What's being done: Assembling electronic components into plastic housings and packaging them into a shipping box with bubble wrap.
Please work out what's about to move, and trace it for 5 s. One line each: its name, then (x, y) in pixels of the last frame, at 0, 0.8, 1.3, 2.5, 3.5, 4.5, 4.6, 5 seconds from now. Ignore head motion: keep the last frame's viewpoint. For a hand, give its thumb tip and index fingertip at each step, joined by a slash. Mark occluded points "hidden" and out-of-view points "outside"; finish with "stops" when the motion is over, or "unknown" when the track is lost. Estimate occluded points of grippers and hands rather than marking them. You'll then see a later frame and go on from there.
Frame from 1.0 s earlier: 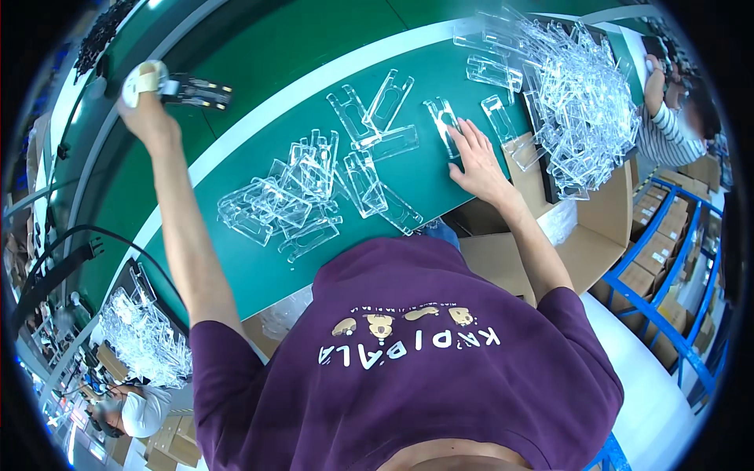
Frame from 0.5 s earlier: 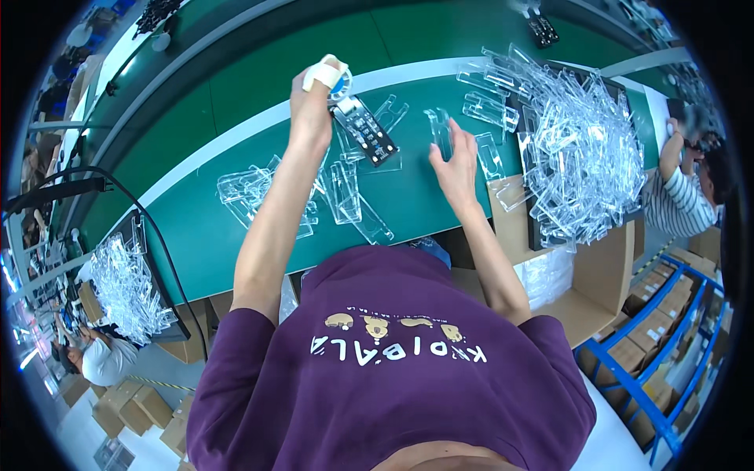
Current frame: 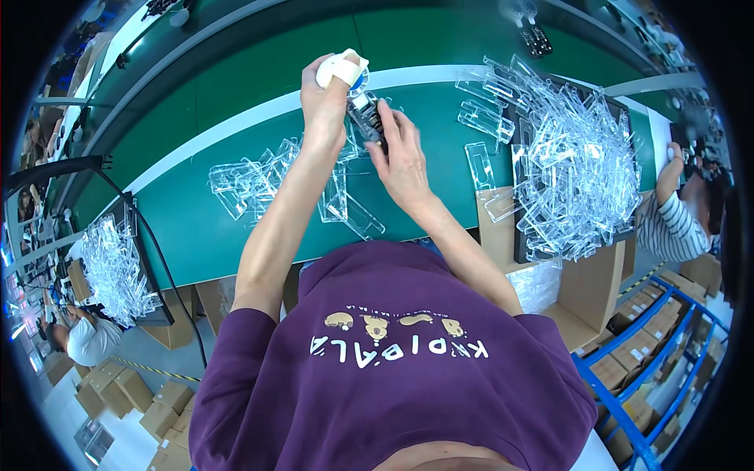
handheld fan with white head and black handle: (359, 104) (336, 146) (288, 53) (147, 125) stops
handheld fan with white head and black handle: (529, 28) hidden hidden (417, 20) (356, 60) (271, 33) (261, 44) (223, 58)
handheld fan with white head and black handle: hidden hidden hidden (343, 24) (343, 24) (343, 24) (343, 24) (323, 31)
clear plastic cover: (372, 124) (364, 140) (309, 68) (151, 136) stops
clear plastic cover: (365, 162) (365, 162) (365, 162) (451, 108) (383, 78) (280, 51) (263, 60) (225, 72)
clear plastic cover: (377, 123) (377, 123) (377, 123) (377, 123) (377, 123) (369, 123) (370, 130) (409, 143)
left hand: (353, 59)/(334, 58) (367, 150)/(342, 105) (296, 35)/(294, 43) outside (368, 52)/(374, 44) (271, 30)/(267, 40) (255, 43)/(243, 51) (334, 8)/(302, 8)
right hand: (371, 145)/(382, 105) (414, 101)/(381, 112) (386, 141)/(395, 139) (455, 138)/(462, 107) (389, 102)/(390, 59) (390, 113)/(385, 100) (392, 132)/(381, 117) (432, 147)/(427, 141)

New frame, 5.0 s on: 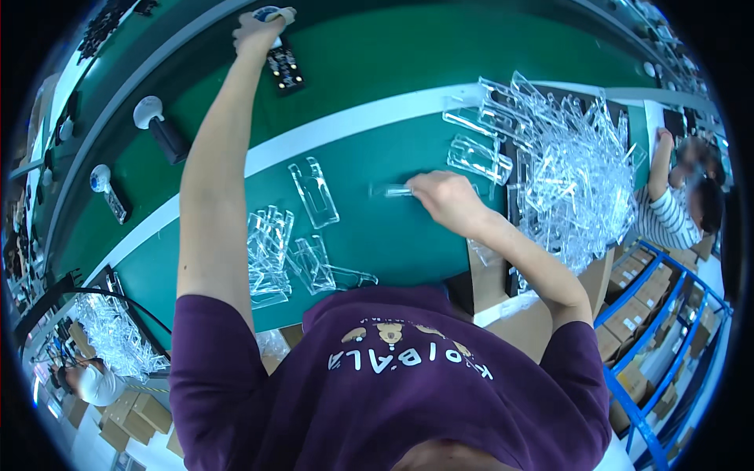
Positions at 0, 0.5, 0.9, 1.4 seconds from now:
handheld fan with white head and black handle: (278, 52) (299, 86) (316, 167) (348, 168)
clear plastic cover: (396, 190) (411, 165) (410, 160) (371, 152)
left hand: (289, 16)/(251, 18) (248, 30)/(256, 29) (270, 97)/(273, 90) (334, 118)/(293, 97)
right hand: (422, 194)/(416, 186) (430, 182)/(400, 166) (421, 198)/(425, 154) (372, 193)/(388, 148)

